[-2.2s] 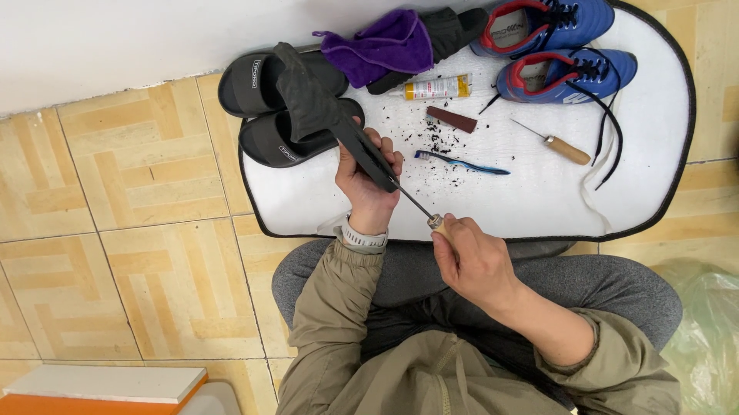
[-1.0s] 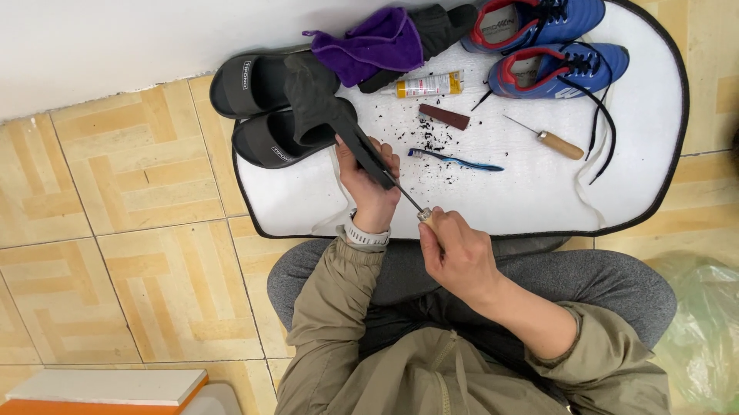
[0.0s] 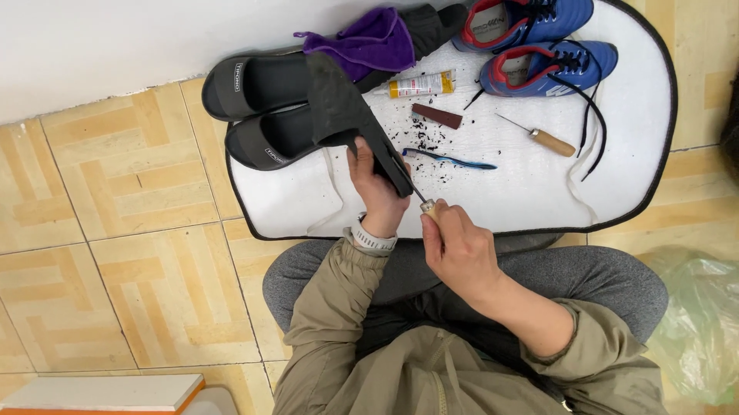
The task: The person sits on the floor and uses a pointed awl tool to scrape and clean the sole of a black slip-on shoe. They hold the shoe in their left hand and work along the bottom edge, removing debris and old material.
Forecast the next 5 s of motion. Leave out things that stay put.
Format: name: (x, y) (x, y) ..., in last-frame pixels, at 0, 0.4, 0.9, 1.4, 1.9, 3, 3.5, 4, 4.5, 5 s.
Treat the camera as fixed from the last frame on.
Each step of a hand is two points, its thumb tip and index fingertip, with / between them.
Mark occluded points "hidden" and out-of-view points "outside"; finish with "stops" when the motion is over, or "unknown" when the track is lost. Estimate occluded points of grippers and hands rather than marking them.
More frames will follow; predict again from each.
plain black slide sandal: (356, 120) (364, 119) (357, 114) (354, 120) (339, 116) (369, 124) (368, 117) (366, 121) (364, 120) (346, 120)
left hand: (352, 140)/(363, 149) (361, 135)/(370, 145) (352, 133)/(362, 140) (351, 139)/(370, 146) (341, 137)/(361, 133) (366, 144)/(386, 140) (365, 142)/(378, 149) (365, 144)/(379, 149) (362, 143)/(377, 150) (346, 142)/(365, 147)
right hand: (420, 214)/(434, 208) (424, 210)/(436, 204) (423, 215)/(435, 209) (424, 211)/(430, 213) (427, 221)/(427, 227) (433, 216)/(433, 224) (432, 208)/(435, 212) (431, 216)/(436, 219) (432, 215)/(435, 219) (430, 225)/(437, 226)

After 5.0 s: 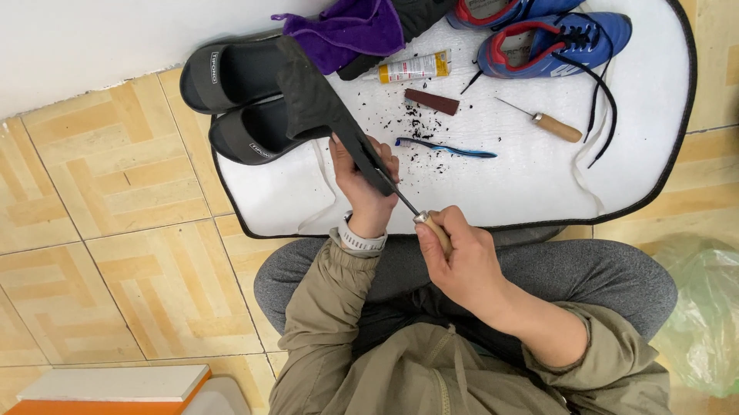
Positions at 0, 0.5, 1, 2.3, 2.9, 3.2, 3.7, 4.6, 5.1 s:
plain black slide sandal: (330, 113) (351, 118) (316, 108) (333, 117) (341, 125) stops
wooden-handled awl with thick shaft: (421, 218) (422, 202) (420, 217) (423, 225) (418, 222) (415, 219) (417, 214) (432, 226) (422, 231)
left hand: (331, 137)/(351, 140) (352, 146)/(361, 150) (317, 130)/(332, 139) (331, 136)/(347, 152) (334, 137)/(362, 154) (335, 135)/(361, 154) (334, 136)/(350, 151) (335, 141)/(367, 155) (334, 141)/(362, 137)
right hand: (420, 225)/(428, 224) (417, 209)/(431, 207) (413, 226)/(432, 214) (416, 233)/(435, 222) (408, 229)/(429, 220) (407, 224)/(428, 215) (408, 221)/(427, 208) (429, 234)/(439, 217) (418, 240)/(425, 227)

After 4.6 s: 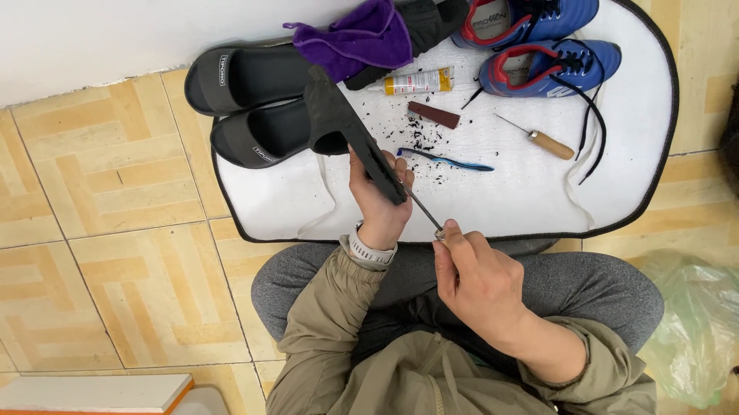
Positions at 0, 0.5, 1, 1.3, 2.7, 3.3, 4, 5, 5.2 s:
plain black slide sandal: (351, 130) (348, 130) (358, 131) (342, 131) (352, 132) (340, 127) (349, 132) (360, 125) (372, 122)
wooden-handled awl with thick shaft: (440, 232) (429, 237) (432, 233) (429, 242) (423, 230) (426, 239) (427, 237) (428, 230) (430, 210)
left hand: (344, 146)/(376, 160) (343, 146)/(370, 143) (347, 147)/(387, 161) (349, 148)/(367, 136) (349, 154)/(375, 141) (338, 150)/(366, 138) (348, 153)/(372, 141) (350, 140)/(389, 159) (366, 141)/(382, 153)
right hand: (437, 240)/(447, 223) (425, 246)/(432, 233) (431, 243)/(438, 234) (433, 257)/(439, 238) (424, 243)/(427, 233) (432, 246)/(425, 242) (433, 243)/(424, 243) (434, 232)/(425, 235) (440, 210)/(431, 214)

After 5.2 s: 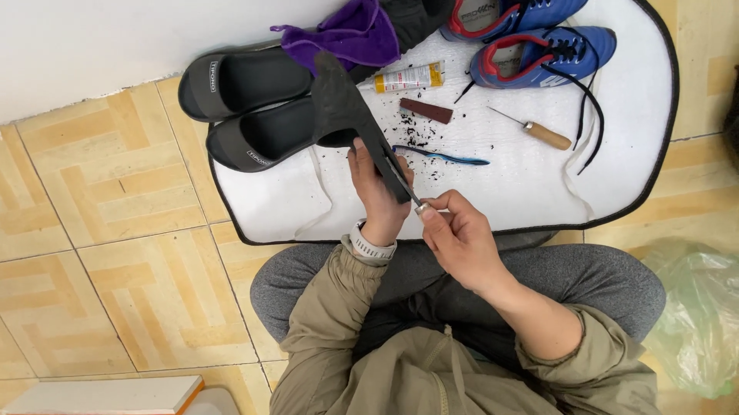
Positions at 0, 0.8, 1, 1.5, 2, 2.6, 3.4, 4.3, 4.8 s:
plain black slide sandal: (358, 123) (359, 117) (354, 114) (334, 90) (329, 86) (340, 84) (394, 124) (382, 136) (393, 134)
wooden-handled awl with thick shaft: (420, 207) (423, 195) (427, 206) (430, 206) (447, 186) (431, 199) (456, 149) (456, 162) (460, 181)
left hand: (353, 142)/(370, 153) (355, 130)/(364, 143) (350, 129)/(359, 142) (339, 110)/(305, 111) (328, 114)/(319, 99) (338, 108)/(336, 111) (396, 157)/(379, 124) (345, 135)/(390, 112) (349, 123)/(425, 115)
right hand: (429, 207)/(421, 212) (426, 200)/(423, 196) (426, 212)/(429, 205) (433, 215)/(434, 205) (456, 195)/(455, 186) (434, 209)/(435, 196) (443, 172)/(446, 158) (434, 206)/(440, 162) (434, 209)/(441, 175)

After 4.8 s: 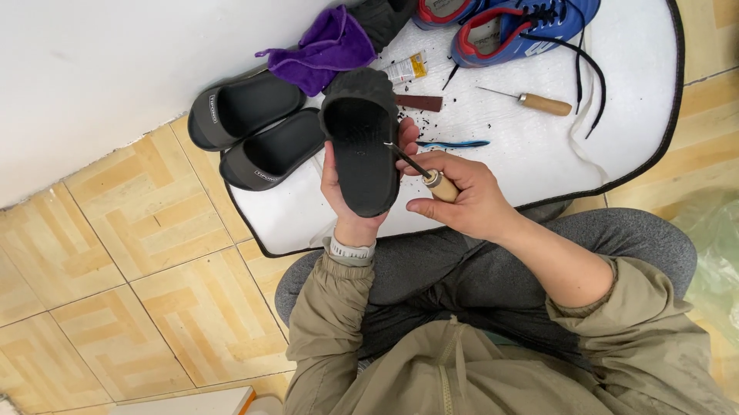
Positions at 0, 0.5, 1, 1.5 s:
plain black slide sandal: (361, 138) (354, 123) (355, 131) (359, 144)
wooden-handled awl with thick shaft: (427, 175) (428, 178) (435, 188) (432, 152)
left hand: (317, 135)/(391, 115) (359, 143)/(370, 127) (370, 145)/(381, 118) (337, 150)/(371, 133)
right hand: (406, 206)/(408, 172) (405, 207)/(409, 163) (417, 195)/(417, 178) (404, 198)/(420, 140)

